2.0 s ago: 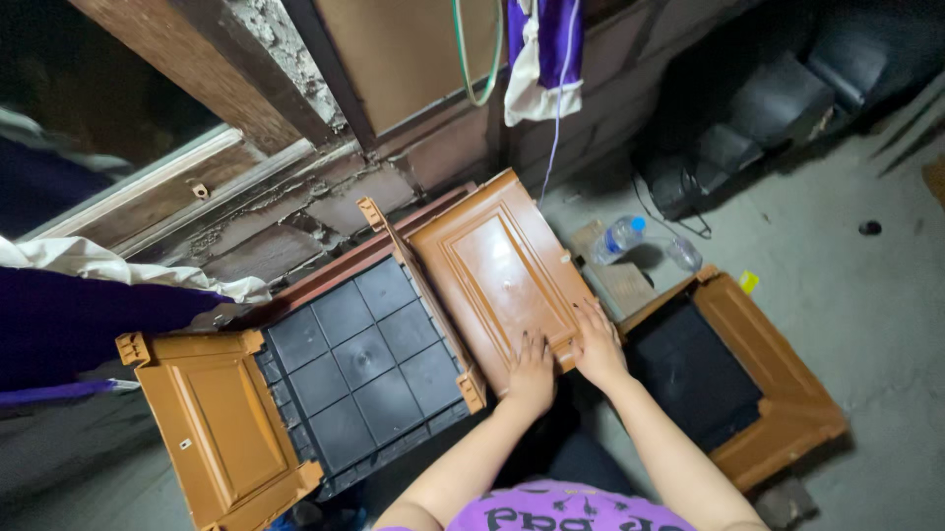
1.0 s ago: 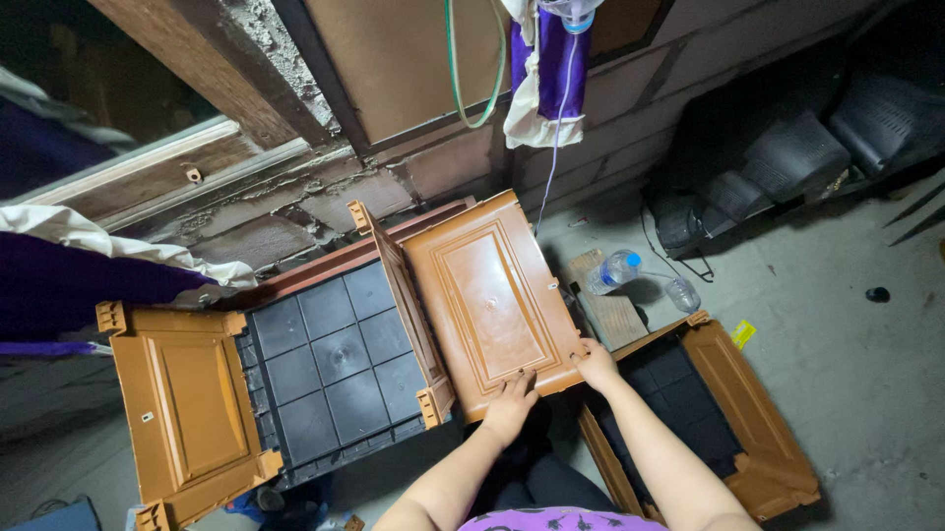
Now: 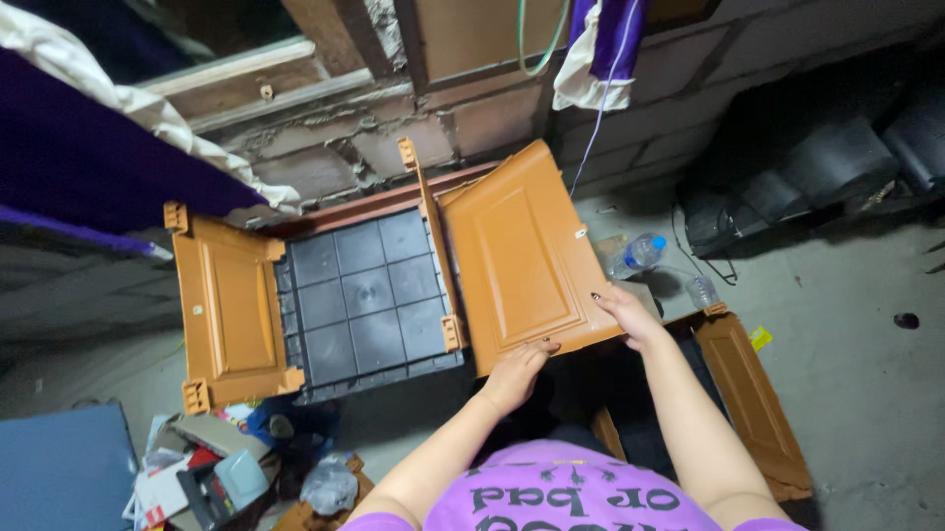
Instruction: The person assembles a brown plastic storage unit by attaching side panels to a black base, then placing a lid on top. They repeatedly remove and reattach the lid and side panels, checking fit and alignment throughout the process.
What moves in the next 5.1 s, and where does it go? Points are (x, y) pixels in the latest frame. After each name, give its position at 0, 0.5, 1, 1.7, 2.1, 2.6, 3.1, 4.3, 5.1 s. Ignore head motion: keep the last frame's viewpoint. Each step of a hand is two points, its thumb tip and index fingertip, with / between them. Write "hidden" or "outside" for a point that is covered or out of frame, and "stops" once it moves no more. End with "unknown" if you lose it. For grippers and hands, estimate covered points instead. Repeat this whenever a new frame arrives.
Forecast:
brown plastic panel with curved ends: (523, 260) (548, 265) (563, 265) (597, 297) (614, 298) (506, 377) (398, 389) (289, 382) (262, 352)
left hand: (534, 369)/(552, 352) (540, 392)/(551, 358) (543, 422)/(550, 360) (501, 404)/(520, 373) (370, 371)/(341, 334) (268, 348)/(283, 331) (172, 370)/(168, 354) (56, 422)/(80, 402) (60, 436)/(88, 410)
right hand: (598, 299)/(589, 290) (624, 312)/(614, 301) (650, 333)/(642, 321) (778, 367)/(754, 343) (827, 392)/(800, 364) (685, 377)/(649, 355) (522, 371)/(495, 352) (392, 385)/(382, 356) (306, 378)/(301, 359)

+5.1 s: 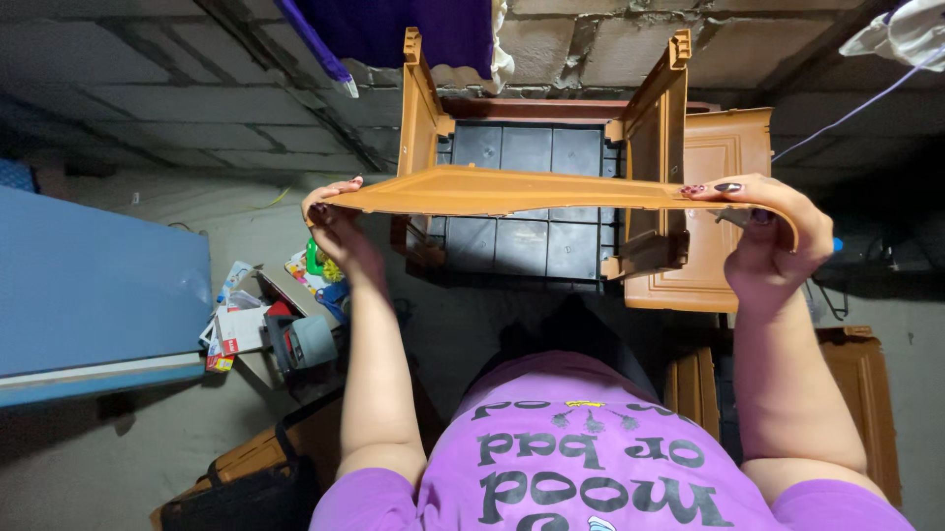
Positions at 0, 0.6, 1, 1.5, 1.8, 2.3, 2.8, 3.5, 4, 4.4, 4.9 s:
brown plastic panel with curved ends: (549, 193) (538, 180) (543, 141) (509, 152) (521, 146) (553, 107) (544, 90) (557, 66) (547, 84) (519, 114) (516, 70)
left hand: (316, 206)/(333, 194) (323, 190)/(342, 180) (364, 194)/(349, 168) (358, 182)/(351, 170) (367, 157)/(363, 144) (403, 88)/(401, 62) (406, 74)/(408, 48) (392, 42)/(382, 12) (374, 72)/(383, 75) (381, 129)/(394, 154) (360, 89)/(375, 92)
right hand: (760, 207)/(732, 190) (729, 159)/(712, 154) (718, 111)/(708, 105) (672, 147)/(658, 142) (685, 146)/(677, 139) (703, 141)/(698, 132) (678, 103)/(675, 94) (710, 89)/(702, 89) (749, 43)/(737, 43) outside (681, 41)/(690, 19)

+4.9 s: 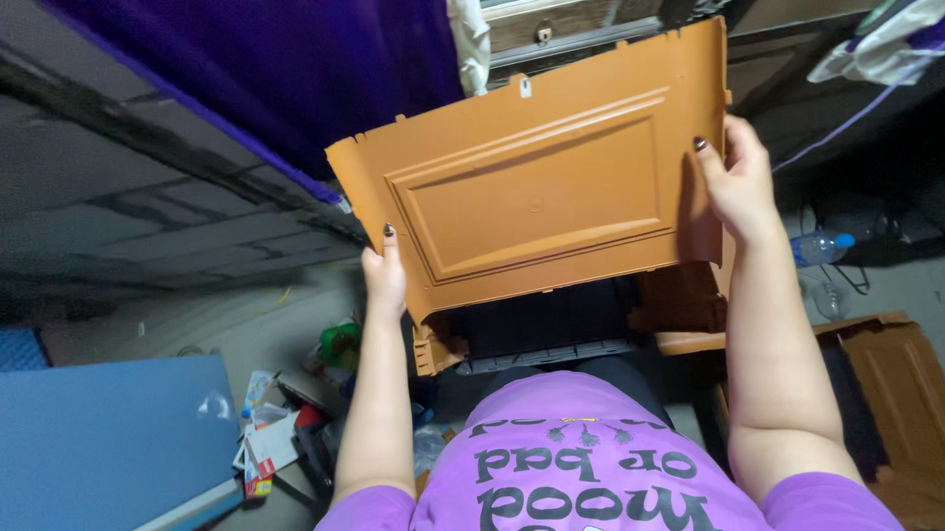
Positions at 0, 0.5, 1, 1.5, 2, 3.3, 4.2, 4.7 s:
brown plastic panel with curved ends: (539, 189) (627, 225) (808, 233) (889, 229) (866, 225) (861, 310) (765, 266) (759, 262)
left hand: (386, 230)/(398, 225) (461, 209)/(467, 196) (605, 241)/(607, 229) (671, 197)/(670, 184) (734, 223)/(687, 190) (764, 312)/(736, 287) (707, 315)/(671, 293) (706, 312)/(671, 288)
right hand: (697, 142)/(700, 121) (824, 214)/(801, 193) outside outside (929, 364)/(909, 350) outside/(944, 340) (843, 303)/(831, 282) (818, 294)/(822, 277)

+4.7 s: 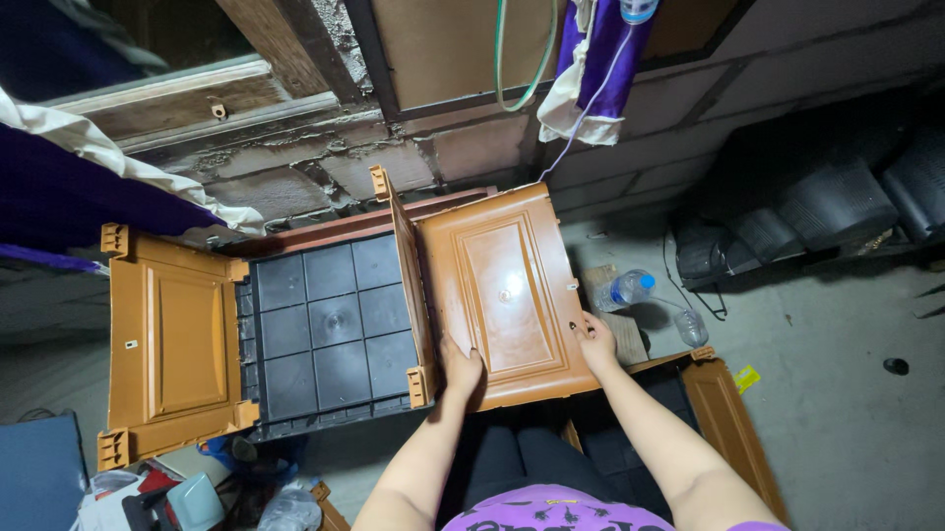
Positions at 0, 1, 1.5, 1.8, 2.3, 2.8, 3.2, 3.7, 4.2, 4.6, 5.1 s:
brown plastic panel with curved ends: (505, 295) (442, 302) stops
black base with two brown side panels: (335, 324) (335, 324) (335, 324) (345, 304) (350, 301) (323, 281) (320, 260) (314, 252) (291, 264) (280, 268) (271, 267)
left hand: (473, 346)/(441, 324) (441, 409)/(445, 382) (174, 402)/(142, 381) (152, 357)/(122, 340) (164, 346)/(170, 343) (132, 392)/(140, 397) (156, 402)/(161, 415) (150, 416)/(151, 412) outside (6, 412)/outside (45, 394)/(7, 357)
right hand: (570, 322)/(576, 304) (535, 329)/(527, 311) (426, 279)/(425, 260) (416, 258)/(415, 250) (422, 267)/(418, 268) (402, 314)/(403, 304) (401, 334)/(405, 320) (412, 363)/(414, 341) (424, 380)/(427, 363) (466, 373)/(461, 354) (392, 276)/(396, 278)

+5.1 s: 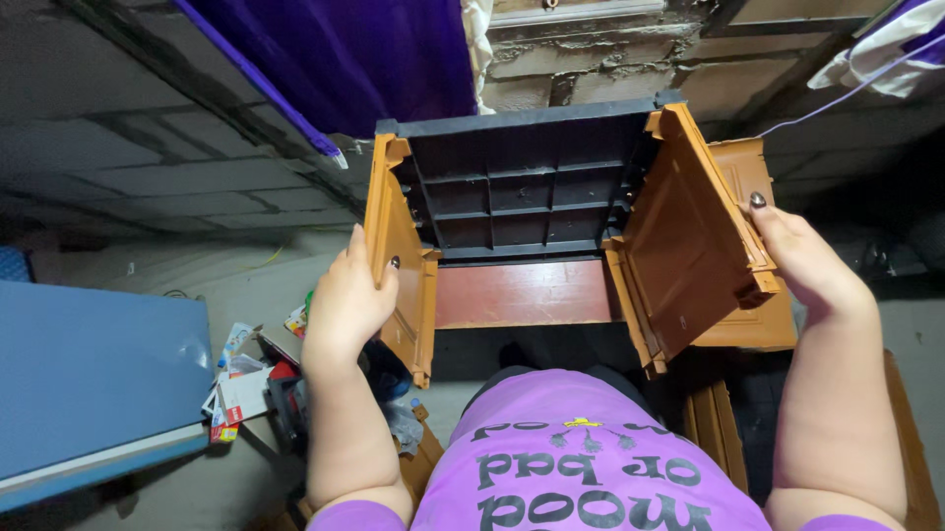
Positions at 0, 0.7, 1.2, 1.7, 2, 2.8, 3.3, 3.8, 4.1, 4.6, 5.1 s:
brown plastic panel with curved ends: (746, 184) (746, 184) (746, 184) (746, 184) (746, 184) (746, 184) (746, 184) (746, 184) (746, 184) (899, 232) (908, 237)
black base with two brown side panels: (520, 192) (522, 190) (518, 194) (516, 178) (512, 170) stops
left hand: (390, 267)/(351, 225) (371, 267)/(361, 256) (376, 296)/(358, 272) (382, 274)/(367, 253) (380, 268)/(368, 247) (489, 265)/(499, 238) (695, 310)/(725, 278) (794, 331)/(828, 303) (721, 301)/(721, 270) (671, 301)/(650, 277) (662, 280)/(652, 283)
right hand: (749, 208)/(722, 215) (703, 269)/(693, 241) (704, 292)/(697, 262) (680, 269)/(681, 233) (671, 261)/(674, 226) (666, 279)/(668, 257) (773, 326)/(768, 297) (861, 344)/(873, 306) (819, 318)/(831, 288) (793, 301)/(804, 283) (801, 293)/(804, 284)

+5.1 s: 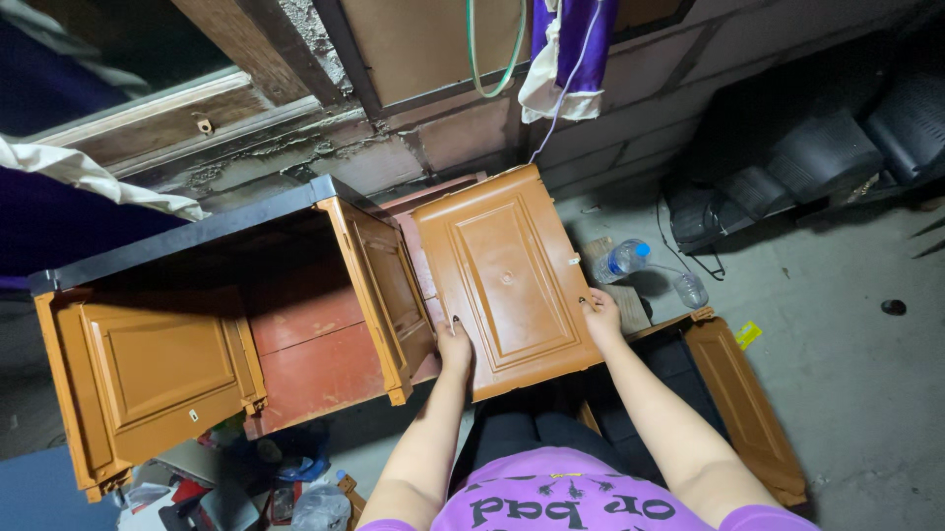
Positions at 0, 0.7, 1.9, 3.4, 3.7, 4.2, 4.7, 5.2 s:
brown plastic panel with curved ends: (508, 280) (548, 313) (427, 339) (247, 417) (239, 379) (203, 369) (208, 375) (199, 369)
left hand: (457, 317)/(454, 319) (466, 344)/(478, 336) (342, 407)/(394, 346) (69, 503)/(60, 455) (91, 446)/(53, 421) (31, 497)/(32, 447) (93, 498)/(93, 474) (86, 497)/(76, 479)
right hand: (579, 296)/(584, 284) (620, 348)/(608, 342) (575, 438)/(561, 415) (385, 361)/(389, 326) (353, 322)/(359, 289) (329, 311)/(334, 281) (313, 326)/(318, 297) (315, 324)/(318, 296)

